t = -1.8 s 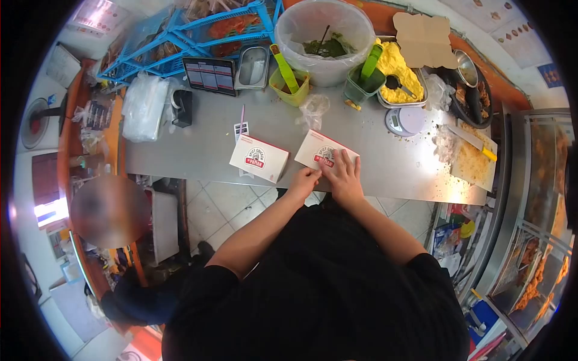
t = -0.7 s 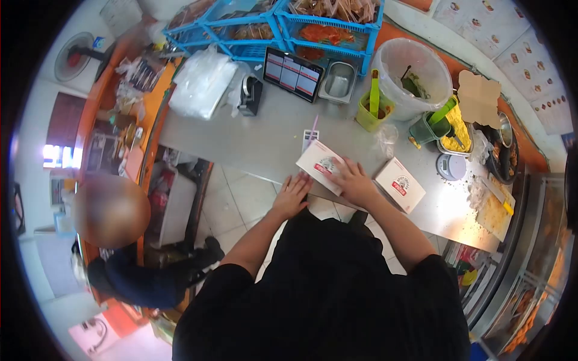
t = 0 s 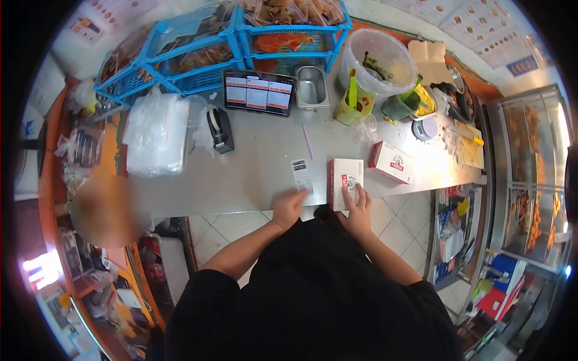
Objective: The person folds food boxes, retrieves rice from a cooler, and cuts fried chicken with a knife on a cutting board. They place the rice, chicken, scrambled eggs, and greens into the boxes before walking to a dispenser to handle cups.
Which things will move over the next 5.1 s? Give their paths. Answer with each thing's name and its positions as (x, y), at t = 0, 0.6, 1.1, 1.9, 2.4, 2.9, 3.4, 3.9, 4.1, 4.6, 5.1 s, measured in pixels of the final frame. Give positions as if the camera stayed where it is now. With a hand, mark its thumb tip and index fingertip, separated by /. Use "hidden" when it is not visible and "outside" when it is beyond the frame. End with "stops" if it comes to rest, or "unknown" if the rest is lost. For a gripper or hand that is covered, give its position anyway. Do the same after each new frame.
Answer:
white and red food box: (346, 183) (327, 173) stops
printed order receipt: (302, 178) (327, 168) (327, 179) stops
crumpled clear plastic glove: (202, 134) (202, 134) (202, 134) (202, 134) (202, 134) (233, 166) (290, 171) (284, 175) (284, 176) (261, 178) (272, 189)
left hand: (305, 198)/(306, 192) (326, 205)/(328, 188) (227, 138)/(219, 135) (222, 148)/(222, 147) (225, 151)/(227, 159) (272, 165)/(268, 168) (271, 164)/(265, 166) (270, 195)/(270, 191) (271, 199)/(269, 195) (237, 195)/(231, 194) (291, 166)/(287, 170)
right hand: (338, 210)/(345, 185) (333, 214)/(334, 193) (332, 214)/(331, 202) stops

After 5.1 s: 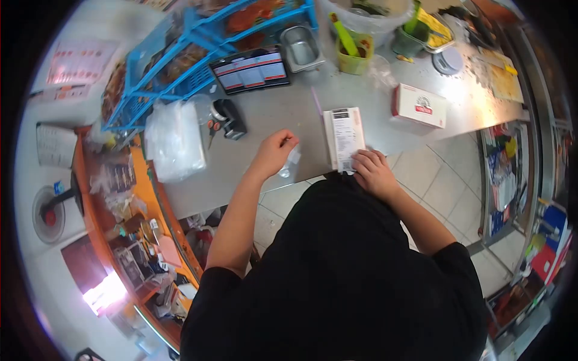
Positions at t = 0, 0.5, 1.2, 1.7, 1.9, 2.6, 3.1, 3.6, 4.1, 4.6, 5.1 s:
white and red food box: (420, 106) (420, 106) (420, 106) (420, 106) (420, 106) (416, 104) (368, 94) (377, 84) stops
printed order receipt: (345, 140) (345, 140) (345, 140) (345, 140) (342, 140) (333, 144) (348, 129) hidden hidden hidden hidden
crumpled clear plastic glove: (291, 162) (275, 156) stops
left hand: (296, 137)/(294, 142) (357, 133)/(350, 136) (354, 134)/(332, 131) (320, 140)/(315, 141) (324, 143)/(319, 136) (323, 158)/(326, 153) (356, 150)/(353, 149) (467, 148)/(459, 147) unknown
right hand: (357, 174)/(355, 163) (359, 172)/(358, 164) (358, 173)/(358, 161) (356, 154)/(353, 132) (354, 150)/(358, 125) (422, 106)/(436, 92) (386, 113)/(391, 100) (488, 192)/(488, 184) (563, 190)/(562, 184) unknown

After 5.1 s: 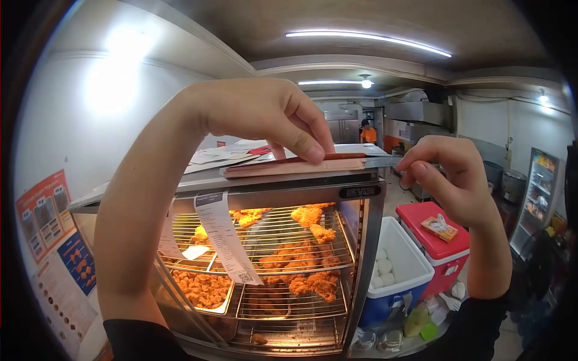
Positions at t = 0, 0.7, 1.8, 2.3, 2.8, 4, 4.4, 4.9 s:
blue and orange folding carton: (307, 160) (310, 136) hidden hidden hidden hidden hidden hidden
blue and orange folding carton: (307, 165) (312, 143) outside hidden hidden hidden hidden hidden
left hand: (317, 158)/(324, 151) (305, 112)/(310, 114) unknown
right hand: (413, 167)/(403, 167) (400, 140)/(388, 140) outside unknown

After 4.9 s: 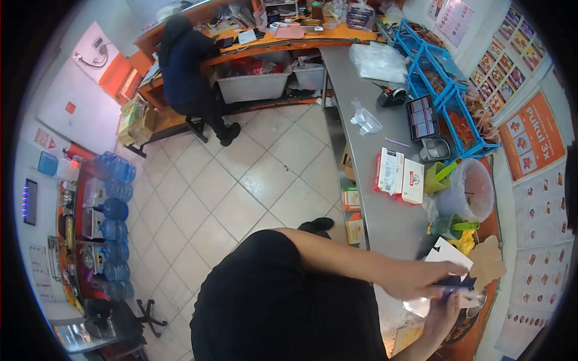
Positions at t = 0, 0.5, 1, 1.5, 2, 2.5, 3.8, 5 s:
blue and orange folding carton: (449, 289) (425, 241) (431, 219) (431, 161) (448, 200) (386, 235) (394, 236) (427, 237)
blue and orange folding carton: (447, 260) (447, 260) (447, 260) (447, 260) (447, 260) (447, 260) (447, 260) (432, 304)
left hand: (436, 296)/(458, 275) (424, 235)/(440, 229) (437, 198)/(454, 188) (421, 135)/(422, 118) (439, 138)/(436, 144) (404, 211)/(409, 219) (412, 231)/(407, 223) (463, 286)/(468, 278)
right hand: (453, 294)/(452, 283) (442, 249)/(447, 237) (455, 257)/(448, 255) (461, 169)/(464, 175) (407, 197)/(415, 173) (391, 234)/(387, 231) (421, 242)/(428, 242) (421, 330)/(421, 324)

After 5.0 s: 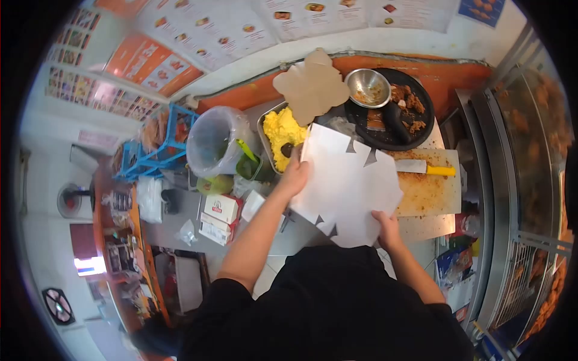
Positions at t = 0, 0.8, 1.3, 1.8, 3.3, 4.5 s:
blue and orange folding carton: (345, 185) (268, 281) (201, 304) (192, 306) (221, 268) (215, 299)
left hand: (308, 158)/(303, 142) (254, 267)/(273, 255) (211, 320)/(192, 307) (202, 321)/(185, 315) (201, 241)/(216, 241) (215, 301)/(220, 295)
right hand: (371, 209)/(371, 201) (294, 271)/(282, 262) (227, 292)/(223, 279) (220, 299)/(208, 293) (231, 301)/(223, 292) (220, 302)/(214, 295)

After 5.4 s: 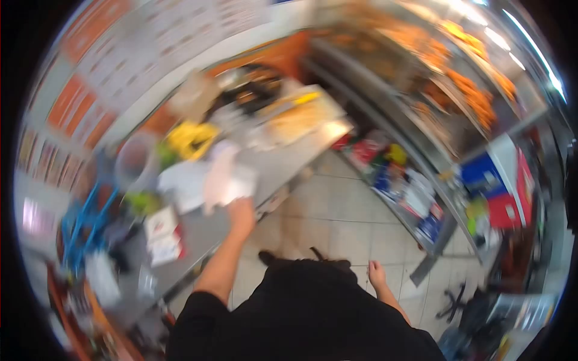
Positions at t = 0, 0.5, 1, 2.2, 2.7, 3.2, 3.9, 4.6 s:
blue and orange folding carton: (228, 180) (239, 158) stops
white wrapped rice ball: hidden hidden hidden (487, 159) (512, 155) (467, 210) (215, 234) (192, 200)
white wrapped rice ball: hidden hidden hidden (489, 151) (482, 168) (465, 200) (252, 154) hidden
left hand: (248, 206)/(247, 201) (427, 203)/(434, 202) (491, 145)/(489, 145) (488, 161)/(485, 157) (509, 159)/(511, 150) (473, 217)/(463, 202) (220, 228)/(208, 232) (198, 197)/(184, 193)
right hand: (369, 264)/(368, 263) (416, 317)/(413, 316) (439, 281)/(436, 282) (437, 292)/(433, 294) (483, 251)/(480, 250) (472, 201)/(459, 200) (252, 163)/(254, 146) (229, 119)/(222, 109)

